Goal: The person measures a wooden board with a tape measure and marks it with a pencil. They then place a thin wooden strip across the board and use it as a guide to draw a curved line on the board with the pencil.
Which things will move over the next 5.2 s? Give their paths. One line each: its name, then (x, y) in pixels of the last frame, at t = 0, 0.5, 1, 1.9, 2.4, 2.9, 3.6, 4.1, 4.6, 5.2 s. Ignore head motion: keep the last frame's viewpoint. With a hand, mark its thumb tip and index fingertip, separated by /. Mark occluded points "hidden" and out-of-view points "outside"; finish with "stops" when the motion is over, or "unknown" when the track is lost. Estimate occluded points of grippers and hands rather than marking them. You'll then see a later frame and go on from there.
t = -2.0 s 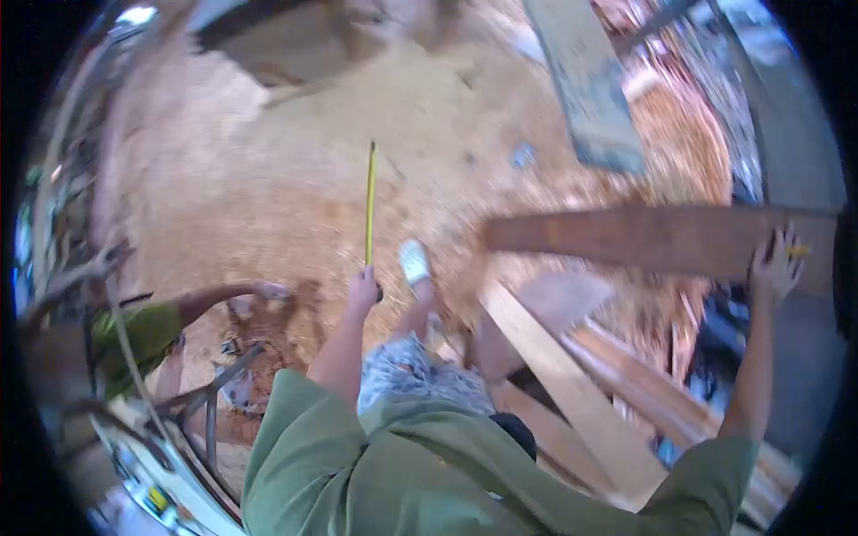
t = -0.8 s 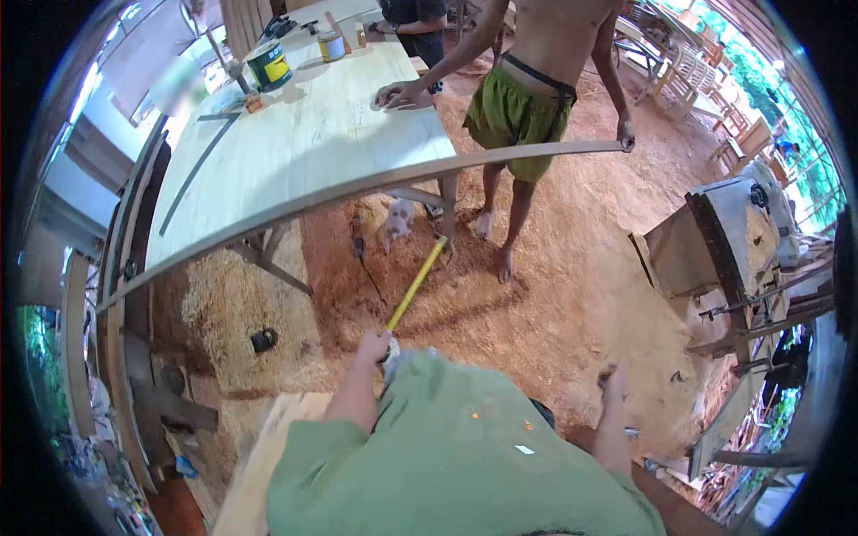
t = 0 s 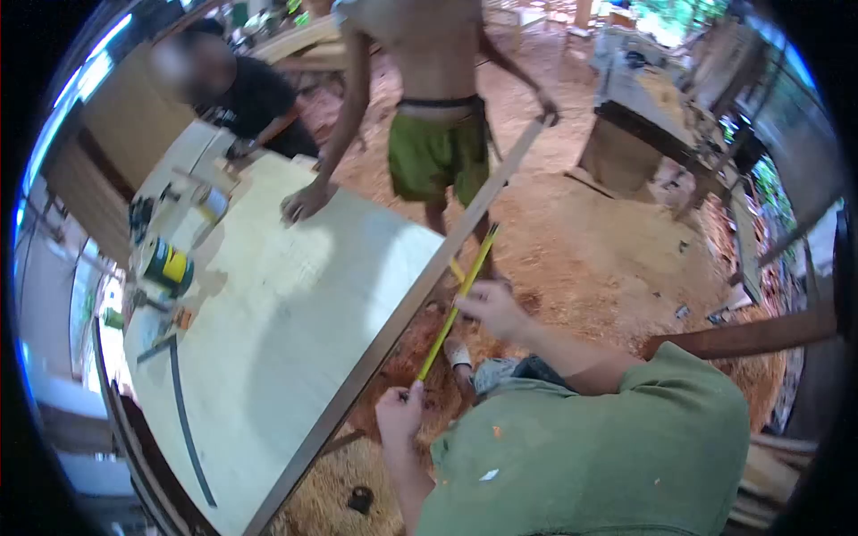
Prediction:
yellow tape measure: (453, 311) (335, 312) (303, 301) (323, 318) (310, 327) (288, 369) (297, 348) (298, 344) (305, 340) (307, 339)
yellow pencil: (459, 273) (431, 218) (410, 179) (330, 268) (322, 260) (324, 263) (326, 260) (326, 267) (294, 280) (327, 332)
left hand: (418, 384)/(408, 396) (270, 421)/(264, 430) (249, 410)/(246, 417) (279, 361)/(280, 376) (276, 378)/(266, 390) (238, 461)/(234, 467) (263, 416)/(255, 425) stops
right hand: (457, 301)/(455, 308) (393, 199)/(397, 203) (385, 202)/(395, 195) (322, 309)/(315, 289) (324, 311)/(313, 284) (326, 305)/(314, 279) (319, 301)/(314, 272) (321, 310)/(314, 278) (303, 271)/(295, 271) (307, 299)/(312, 324)

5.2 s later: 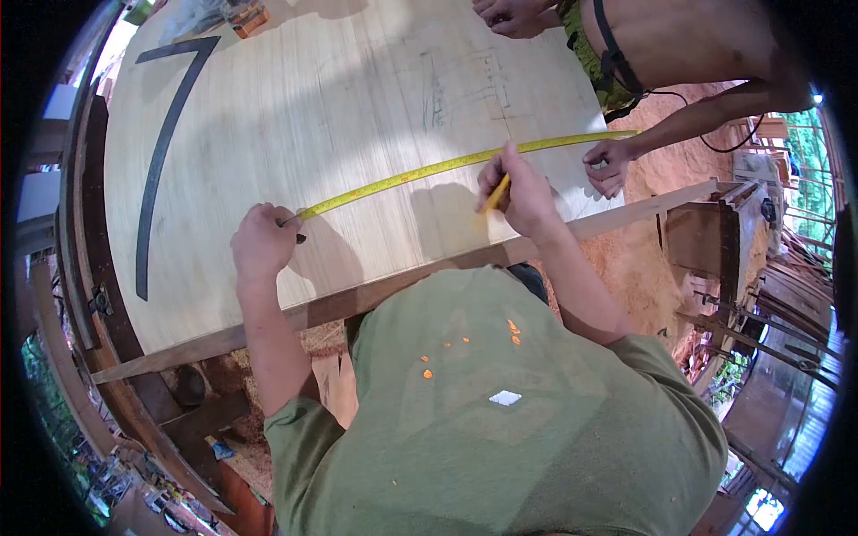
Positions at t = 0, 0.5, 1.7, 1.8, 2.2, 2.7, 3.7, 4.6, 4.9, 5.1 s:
yellow pencil: (495, 197) (431, 187) (446, 209) (445, 209) (442, 211) (428, 205) (425, 202) (441, 206) (444, 204) (447, 201)
left hand: (296, 221)/(288, 223) (284, 220)/(263, 230) (280, 221)/(272, 221) (281, 222)/(273, 220) (281, 219)/(270, 216) (281, 221)/(269, 216) (282, 218)/(269, 216) (278, 218)/(267, 222) (281, 219)/(267, 220) (283, 212)/(264, 221)
right hand: (505, 145)/(479, 171) (429, 190)/(426, 180) (451, 236)/(436, 207) (454, 235)/(439, 206) (450, 239)/(434, 208) (441, 231)/(423, 206) (438, 229)/(421, 204) (450, 235)/(435, 208) (456, 225)/(439, 206) (457, 224)/(444, 202)

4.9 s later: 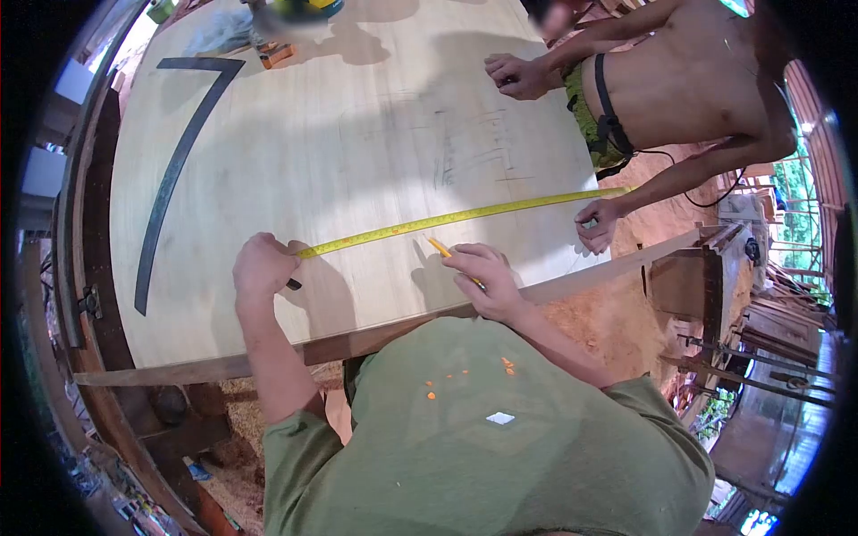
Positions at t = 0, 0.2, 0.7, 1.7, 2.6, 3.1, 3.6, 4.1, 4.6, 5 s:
yellow tape measure: (440, 220) (443, 220) (474, 213) (467, 215) stops

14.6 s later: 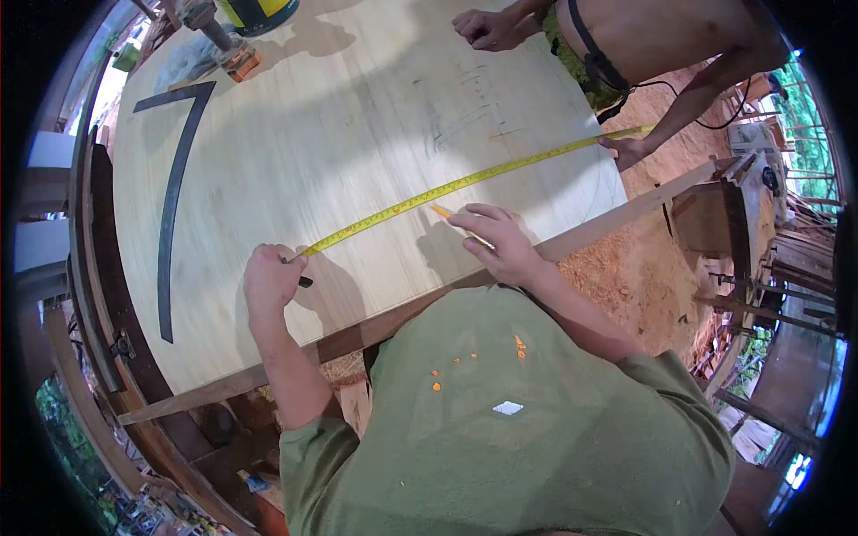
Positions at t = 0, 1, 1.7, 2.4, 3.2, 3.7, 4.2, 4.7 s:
yellow pencil: (454, 221) (443, 227) (443, 227) (457, 221) (484, 214) (498, 211) (515, 207) (516, 206)
right hand: (467, 245)/(453, 221) (454, 249)/(438, 226) (454, 249)/(438, 226) (467, 242)/(453, 218) (492, 235)/(482, 211) (502, 230)/(494, 205) (515, 225)/(511, 200) (516, 225)/(513, 199)

